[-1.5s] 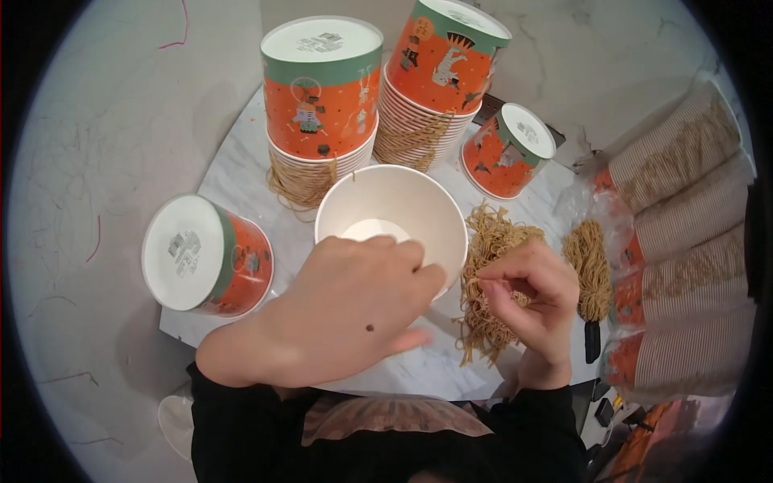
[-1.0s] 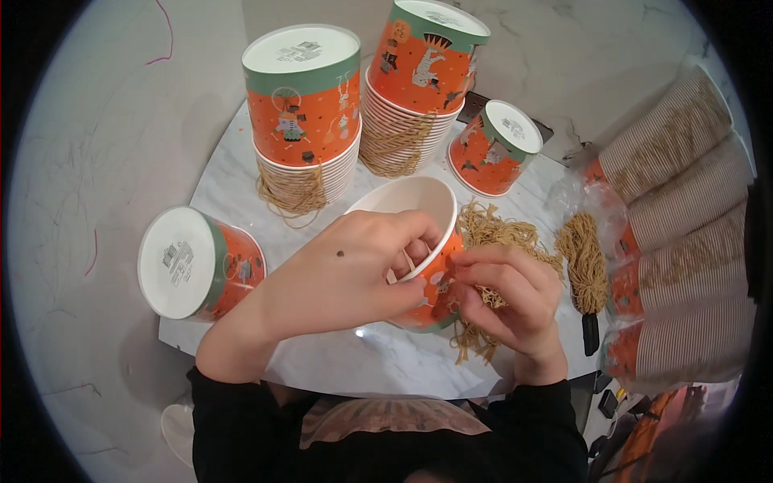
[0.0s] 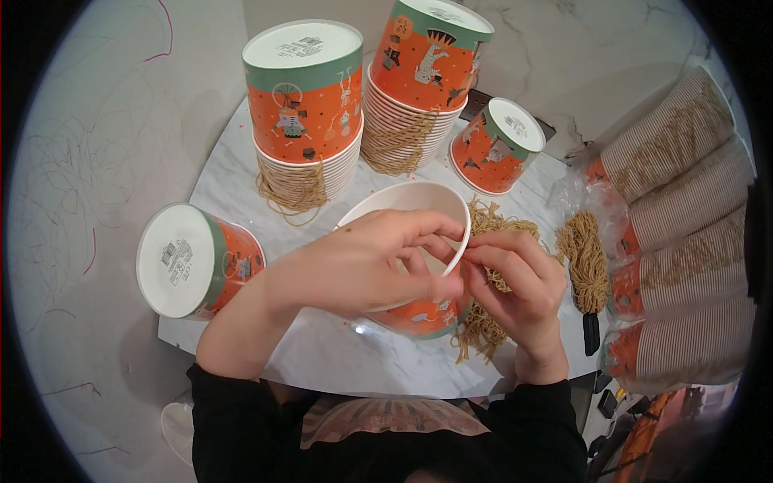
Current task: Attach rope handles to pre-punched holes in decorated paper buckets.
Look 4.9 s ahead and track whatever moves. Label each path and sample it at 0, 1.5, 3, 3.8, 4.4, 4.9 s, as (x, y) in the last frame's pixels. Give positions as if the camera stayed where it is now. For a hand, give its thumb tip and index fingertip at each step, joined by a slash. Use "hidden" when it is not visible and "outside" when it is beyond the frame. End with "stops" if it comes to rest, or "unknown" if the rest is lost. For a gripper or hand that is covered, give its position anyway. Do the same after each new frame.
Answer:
orange and green paper bucket: (415, 258) (437, 349) (436, 327) stops
tan rope handle: (464, 255) hidden (417, 243) (444, 245) stops
left hand: (443, 293)/(463, 239) (446, 275)/(444, 265) (405, 240)/(403, 226) (435, 249)/(431, 241) (438, 251)/(431, 231) (439, 254)/(441, 226)
right hand: (470, 265)/(474, 250) (472, 283)/(470, 265) (455, 265)/(457, 256) (456, 247)/(456, 236) (450, 250)/(451, 236) (453, 246)/(450, 231)

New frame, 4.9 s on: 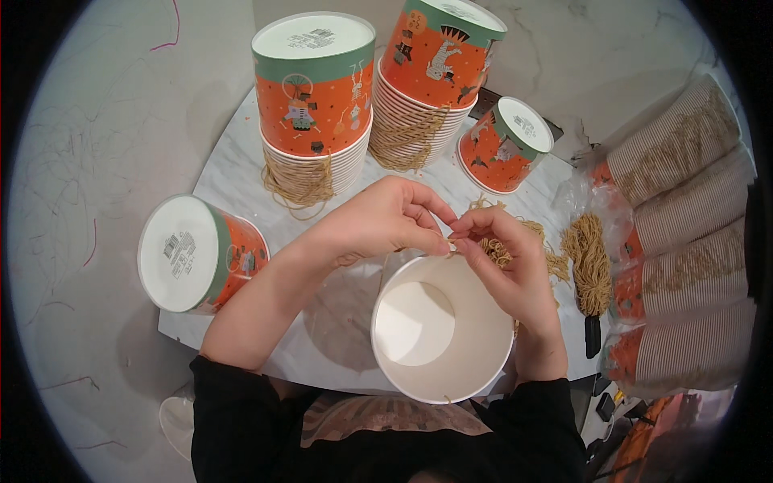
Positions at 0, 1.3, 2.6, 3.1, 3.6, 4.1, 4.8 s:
tan rope handle: (449, 239) (447, 246) (486, 230) (486, 237) (460, 238) stops
left hand: (448, 252)/(450, 224) (449, 238)/(447, 244) (475, 227)/(479, 222) (473, 233)/(478, 230) (471, 242)/(471, 240) (453, 232)/(450, 218) (456, 230)/(453, 235)
right hand: (462, 244)/(459, 230) (456, 255)/(460, 246) (492, 238)/(491, 228) (491, 235)/(495, 227) (484, 246)/(483, 239) (468, 237)/(465, 235) (466, 236)/(462, 229)

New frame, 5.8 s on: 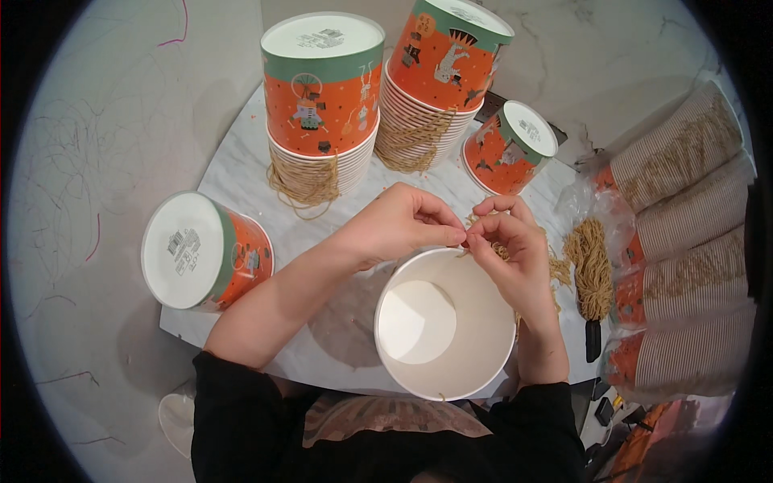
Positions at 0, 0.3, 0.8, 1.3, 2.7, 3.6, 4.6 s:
left hand: (463, 238)/(462, 236) (455, 232)/(455, 234) (451, 235)/(452, 237) (453, 247)/(458, 239) (454, 234)/(457, 230) (447, 248)/(447, 242) (467, 231)/(467, 234)

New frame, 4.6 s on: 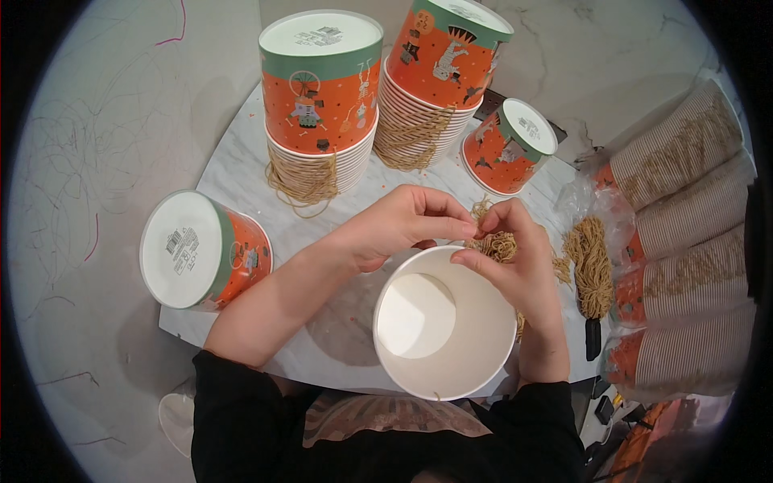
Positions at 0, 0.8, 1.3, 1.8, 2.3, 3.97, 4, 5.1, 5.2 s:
orange and green paper bucket: (444, 322) (449, 329) (450, 324) (453, 320) (463, 317) (465, 325) (462, 325) (462, 332) (459, 331)
tan rope handle: (475, 237) (475, 244) (463, 243) (451, 249) (450, 225) (460, 250) (456, 250) (421, 317) (420, 319)
left hand: (467, 229)/(467, 232) (461, 257)/(465, 243) (458, 249)/(464, 225) (454, 244)/(463, 225) (452, 227)/(457, 212) (445, 234)/(428, 240) (443, 236)/(425, 243) (408, 233)/(435, 195) (435, 255)/(456, 212)
right hand: (461, 245)/(485, 229) (495, 235)/(494, 236) (476, 281)/(474, 270) (464, 264)/(463, 253) (468, 251)/(470, 239) (469, 253)/(476, 233) (467, 253)/(477, 233) (464, 256)/(464, 249) (462, 255)/(462, 248)

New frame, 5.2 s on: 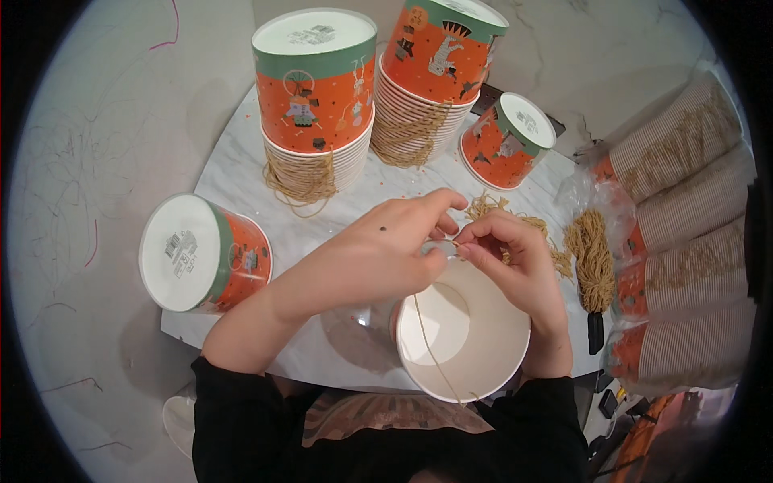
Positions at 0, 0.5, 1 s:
left hand: (435, 252)/(456, 208) (426, 254)/(428, 244) (451, 236)/(448, 224)
right hand: (462, 252)/(463, 245) (467, 253)/(480, 227) (463, 247)/(478, 238)

